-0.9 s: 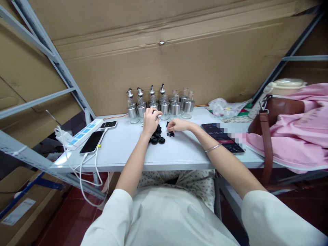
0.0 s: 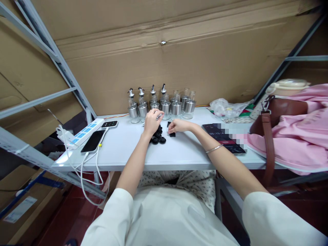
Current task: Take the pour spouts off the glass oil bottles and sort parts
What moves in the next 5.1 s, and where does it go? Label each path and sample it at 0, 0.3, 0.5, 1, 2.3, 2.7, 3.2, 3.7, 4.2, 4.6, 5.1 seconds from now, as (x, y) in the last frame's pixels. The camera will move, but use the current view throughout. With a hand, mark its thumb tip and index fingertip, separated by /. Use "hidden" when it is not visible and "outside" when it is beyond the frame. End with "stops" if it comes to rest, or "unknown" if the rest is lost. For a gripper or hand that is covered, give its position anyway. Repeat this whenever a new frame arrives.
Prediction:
silver pour spout: (159, 116) (162, 117) (163, 116) (166, 114) (162, 114) (162, 112) (161, 109) (159, 110) (156, 110) stops
black round spout stopper: hidden hidden hidden (170, 115) (166, 114) (166, 112) (164, 112) (162, 111) stops
right hand: (168, 134)/(171, 134) (164, 124)/(165, 126) (163, 121)/(162, 119) (167, 112)/(169, 117) (166, 114)/(167, 116) (165, 105)/(165, 113) (165, 100)/(166, 115) (161, 107)/(163, 115) (159, 110)/(158, 112) (163, 106)/(161, 116) (158, 111)/(160, 115)

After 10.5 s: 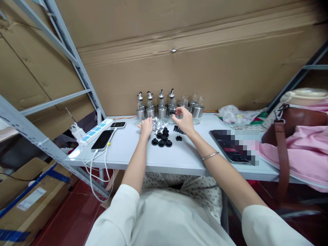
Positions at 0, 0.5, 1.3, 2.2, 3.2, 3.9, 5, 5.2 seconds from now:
glass oil bottle with steel sleeve: (173, 107) (173, 107) (173, 107) (172, 110) (175, 90) (174, 108) (178, 116) (177, 118)
black round spout stopper: (173, 112) (165, 121) (165, 130) hidden hidden hidden hidden hidden
silver pour spout: (172, 95) (172, 95) (172, 95) (172, 94) (195, 67) (184, 84) (185, 90) (189, 90)
black round spout stopper: (172, 98) (172, 98) (172, 98) (172, 97) hidden hidden (184, 93) (189, 92)
black spout lever cap: (172, 90) (172, 90) (172, 90) (172, 90) (196, 64) (185, 81) hidden hidden
left hand: (150, 118)/(153, 123) (151, 117)/(153, 122) (148, 119)/(152, 121) (150, 118)/(154, 119) (175, 106)/(160, 93) (175, 121)/(171, 110) (175, 129)/(185, 122) (176, 131)/(185, 123)
right hand: (174, 116)/(175, 113) (169, 123)/(167, 120) (167, 134)/(162, 132) (174, 91)/(173, 92) (186, 62)/(177, 66) (177, 74)/(179, 89) (188, 75)/(183, 87) (188, 77)/(189, 84)

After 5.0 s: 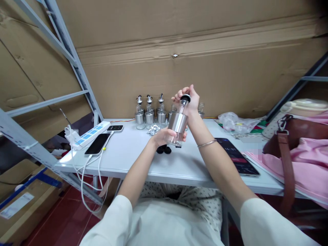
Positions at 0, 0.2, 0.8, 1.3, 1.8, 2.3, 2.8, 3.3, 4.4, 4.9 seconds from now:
glass oil bottle with steel sleeve: (178, 123) (178, 125) (190, 118) (187, 116) (180, 117) stops
silver pour spout: (187, 96) (191, 96) hidden hidden hidden hidden hidden hidden (169, 126) (167, 124)
black round spout stopper: (186, 99) (191, 98) (195, 100) (191, 100) (179, 107) (182, 107) hidden hidden hidden hidden
left hand: (175, 136)/(186, 129) (176, 139)/(185, 130) (159, 114)/(162, 111) (152, 115)/(151, 113) (155, 115)/(153, 113) (156, 116)/(154, 113) (150, 122)/(148, 116) (152, 123)/(148, 116) (173, 131)/(171, 119) (167, 126)/(168, 118)
right hand: (190, 81)/(184, 92) (190, 83)/(190, 90) (178, 106)/(184, 108) (179, 105)/(181, 106) (173, 111)/(173, 112) (181, 108)/(175, 105) (193, 119)/(186, 116) (201, 118)/(197, 113) (167, 122)/(169, 124) (165, 123)/(168, 125)

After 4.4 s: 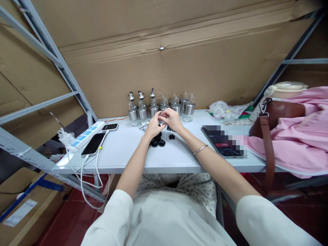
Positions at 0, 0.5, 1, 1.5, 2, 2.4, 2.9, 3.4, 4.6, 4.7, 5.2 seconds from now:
black spout lever cap: hidden hidden (161, 117) (171, 111) (174, 120) (177, 127) (178, 129) stops
left hand: (165, 124)/(163, 112) (160, 120)/(160, 112) (160, 121)/(160, 120) (160, 121)/(160, 122) (160, 121)/(160, 122) (160, 121)/(160, 122) (161, 121)/(160, 122) (161, 122)/(160, 123) (161, 121)/(162, 119) stops
right hand: (159, 116)/(161, 117) (158, 118)/(160, 119) (157, 120)/(158, 113) (168, 109)/(167, 116) (171, 119)/(174, 121) (172, 124)/(174, 126) (173, 125)/(176, 127) (166, 116)/(170, 122) (169, 130)/(175, 127) (170, 133)/(176, 127) (171, 137)/(177, 132)

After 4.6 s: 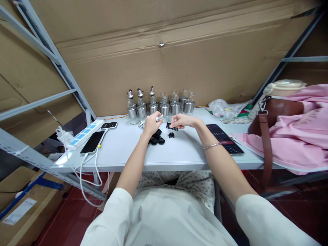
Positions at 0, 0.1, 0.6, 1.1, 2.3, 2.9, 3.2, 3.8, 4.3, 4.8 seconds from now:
silver pour spout: (159, 118) (159, 118) (159, 118) (159, 118) (162, 115) (164, 115) (163, 115) (153, 114) (151, 116) hidden
black round spout stopper: hidden hidden hidden hidden hidden (167, 116) (166, 115) (157, 115) (156, 116) (169, 109)
left hand: (161, 119)/(161, 118) (161, 119)/(161, 118) (161, 119)/(162, 118) (161, 119)/(162, 118) (162, 113)/(165, 109) (162, 113)/(163, 117) (161, 112)/(160, 118) (151, 108)/(154, 117) (149, 108)/(152, 120) (136, 112)/(140, 118)
right hand: (169, 129)/(174, 125) (170, 131)/(176, 125) (171, 135)/(176, 130) (167, 130)/(175, 131) (164, 117)/(164, 118) (165, 113)/(167, 118) (163, 110)/(167, 118) (158, 117)/(162, 119) (157, 118)/(158, 119) (171, 113)/(168, 109)

